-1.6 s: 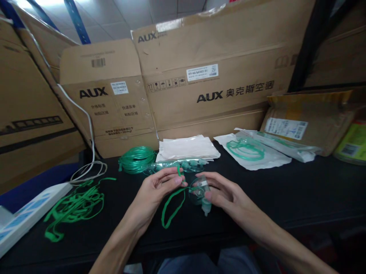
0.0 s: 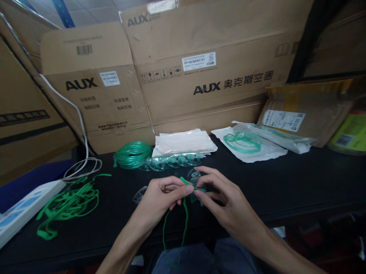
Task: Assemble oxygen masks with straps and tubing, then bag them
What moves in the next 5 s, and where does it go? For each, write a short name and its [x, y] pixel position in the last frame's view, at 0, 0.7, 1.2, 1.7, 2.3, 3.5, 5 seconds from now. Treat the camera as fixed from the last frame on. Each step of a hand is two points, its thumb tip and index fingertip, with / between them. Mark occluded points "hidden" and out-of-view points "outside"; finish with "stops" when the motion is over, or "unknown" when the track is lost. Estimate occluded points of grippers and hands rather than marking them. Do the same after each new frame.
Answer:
clear oxygen mask: [196, 185] [193, 190] [193, 192] [195, 194] [195, 193] [213, 176] [221, 171]
green elastic strap: [178, 219] [186, 214] [187, 215] [188, 213] [186, 213] [182, 200] [189, 188]
left hand: [196, 188]/[191, 195] [197, 196]/[199, 183] [191, 194]/[195, 188] [189, 195]/[192, 189] [188, 194]/[195, 190] [186, 185]/[188, 175] [144, 145]/[142, 148]
right hand: [198, 193]/[197, 193] [201, 189]/[198, 194] [200, 190]/[199, 198] [214, 191]/[214, 197] [213, 197]/[211, 201] [207, 181]/[203, 169] [213, 174]/[209, 168]

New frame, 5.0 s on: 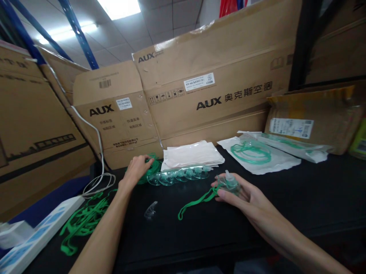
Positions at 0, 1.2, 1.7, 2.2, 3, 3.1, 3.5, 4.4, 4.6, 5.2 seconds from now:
clear oxygen mask: [228, 185] [229, 186] [267, 186] [287, 181] [204, 229] [202, 227] [226, 234] [232, 218] [225, 214] [249, 221]
green elastic strap: [197, 202] [198, 203] [228, 188] [272, 213] [262, 229] [263, 234] [272, 222] [266, 211] [265, 209] [264, 202]
coiled green oxygen tubing: [145, 163] [85, 152] [158, 172] [220, 196] [222, 198] [222, 199] [215, 201] [208, 202] [208, 203] [209, 205]
left hand: [153, 160]/[152, 162] [114, 140]/[108, 133] [196, 161]/[191, 140] [254, 199]/[250, 198] [178, 192]/[196, 189] [181, 194]/[197, 192] [187, 199]/[193, 203] [210, 207]/[217, 208] [205, 210]/[209, 204] [176, 215]/[185, 212]
right hand: [220, 188]/[216, 182] [220, 190]/[216, 180] [250, 177]/[249, 172] [261, 176]/[261, 176] [213, 231]/[193, 220] [213, 228]/[192, 217] [231, 235]/[210, 224] [226, 217]/[210, 213] [224, 214]/[210, 214] [241, 222]/[225, 224]

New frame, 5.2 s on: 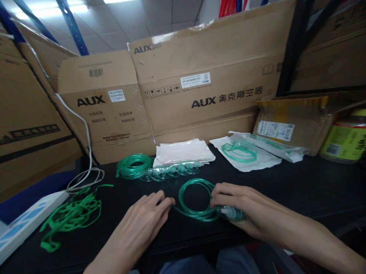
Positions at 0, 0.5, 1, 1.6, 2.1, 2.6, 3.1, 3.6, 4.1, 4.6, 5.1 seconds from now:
clear oxygen mask: [233, 213] [227, 218] [220, 181] [218, 183] [218, 190] [216, 194] [218, 194] [217, 195] [217, 194] [216, 189] [218, 186]
green elastic strap: [247, 196] [247, 191] [224, 204] [226, 203] [228, 205] [230, 206] [233, 207] [233, 208] [233, 207] [230, 203] [227, 204]
coiled green oxygen tubing: [198, 199] [200, 197] [205, 206] [198, 209] [200, 210] [201, 214] [203, 217] stops
left hand: [166, 209]/[175, 207] [185, 190]/[185, 178] [186, 196]/[200, 186] [186, 192]/[195, 187] [194, 186]/[198, 184] [198, 188]/[201, 187] [200, 189]/[203, 188] [200, 191]/[202, 190] [198, 190]/[201, 191] [197, 186]/[200, 186] [195, 184]/[198, 185]
right hand: [226, 214]/[211, 216] [233, 216]/[209, 215] [202, 189]/[202, 181] [204, 186]/[207, 187] [207, 182]/[213, 193] [206, 185]/[208, 198] [207, 186]/[216, 194] [208, 186]/[215, 196] [209, 188]/[209, 197] [210, 181]/[208, 190] [206, 194]/[206, 183]

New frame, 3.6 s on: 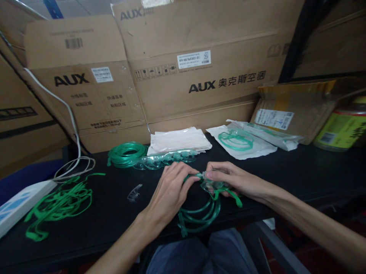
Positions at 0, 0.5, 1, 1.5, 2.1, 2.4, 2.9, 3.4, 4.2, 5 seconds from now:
clear oxygen mask: [214, 183] [213, 181] [212, 177] [215, 173] [213, 176] stops
green elastic strap: [230, 195] [229, 193] [227, 189] [223, 190] [219, 190] [222, 191] [221, 190] [218, 190] [216, 190] [210, 192]
coiled green oxygen tubing: [199, 205] [199, 205] [199, 203] [198, 204] [198, 205] [197, 205] [198, 204] [197, 205] [198, 206] [187, 208]
left hand: [195, 178]/[198, 178] [194, 177]/[197, 179] [193, 174]/[196, 174] [191, 171]/[194, 172] [190, 172]/[194, 173] [190, 174]/[196, 176] [190, 172]/[196, 175] [190, 173]/[194, 177] [190, 172]/[196, 176] [175, 188]/[178, 187]
right hand: [204, 174]/[211, 183] [206, 175]/[205, 184] [207, 168]/[204, 178] [202, 182]/[202, 171] [204, 178]/[201, 179] [205, 178]/[201, 181] [204, 177]/[197, 177] [202, 178]/[197, 179] [201, 180]/[194, 173] [200, 179]/[197, 174]

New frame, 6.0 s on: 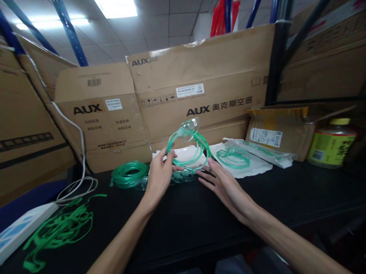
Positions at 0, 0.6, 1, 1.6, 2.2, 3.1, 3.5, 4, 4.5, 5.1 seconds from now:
clear oxygen mask: [190, 129] [183, 146] [185, 144] [196, 142] [233, 157] [235, 155] [238, 156] [226, 165] [205, 171] [205, 178]
green elastic strap: [205, 145] [201, 151] [204, 152] [210, 153] [252, 176] [254, 176] [257, 177] [245, 188] [226, 192] [229, 197]
coiled green oxygen tubing: [188, 150] [192, 157] [195, 159] [201, 161] [242, 180] [242, 179] [245, 180] [232, 192] [214, 198] [217, 205]
left hand: [175, 151]/[177, 149] [192, 163]/[193, 158] [199, 169]/[203, 166] [207, 175]/[206, 185] [208, 155]/[200, 153] [198, 148]/[195, 146] [187, 160]/[189, 154] [185, 179]/[187, 180] [187, 175]/[190, 169] [189, 170]/[193, 166]
right hand: [209, 159]/[202, 157] [189, 159]/[194, 152] [189, 166]/[194, 153] [192, 162]/[193, 153] [232, 182]/[230, 182] [232, 181]/[230, 181] [234, 183]/[229, 180] [221, 199]/[215, 177] [204, 208]/[199, 192] [204, 217]/[208, 215]

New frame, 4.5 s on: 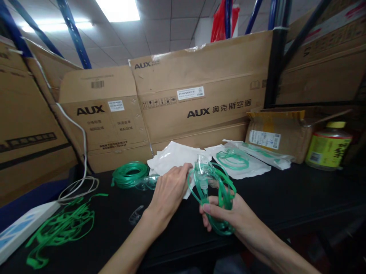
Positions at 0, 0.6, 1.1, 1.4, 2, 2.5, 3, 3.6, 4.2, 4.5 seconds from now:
clear oxygen mask: [205, 171] [204, 178] [207, 181] [209, 182] [209, 176] [211, 173] [203, 176] [214, 162] [224, 150] [221, 148]
green elastic strap: [225, 192] [228, 196] [227, 195] [228, 197] [229, 197] [232, 192] [223, 187] [230, 171] [235, 158] [234, 154]
coiled green oxygen tubing: [213, 197] [216, 204] [218, 208] [220, 209] [220, 205] [222, 199] [215, 199] [220, 179] [224, 163] [223, 158]
white and clear packaging pouch: [178, 163] [182, 163] [182, 156] [181, 153] [186, 152] [187, 160] [188, 164] [210, 173] [230, 172] [228, 165]
left hand: [187, 175]/[190, 169] [189, 170]/[193, 166] [197, 180]/[204, 167] [198, 182]/[207, 172] [206, 192]/[216, 184] [205, 190]/[213, 181] [216, 206]/[227, 200] [222, 217]/[234, 214] [215, 173]/[202, 165] [222, 164]/[222, 161]
right hand: [203, 206]/[198, 192] [203, 215]/[207, 214] [204, 212]/[208, 222] [204, 214]/[209, 225] [204, 210]/[210, 215] [209, 199]/[213, 197] [203, 205]/[211, 218] unknown

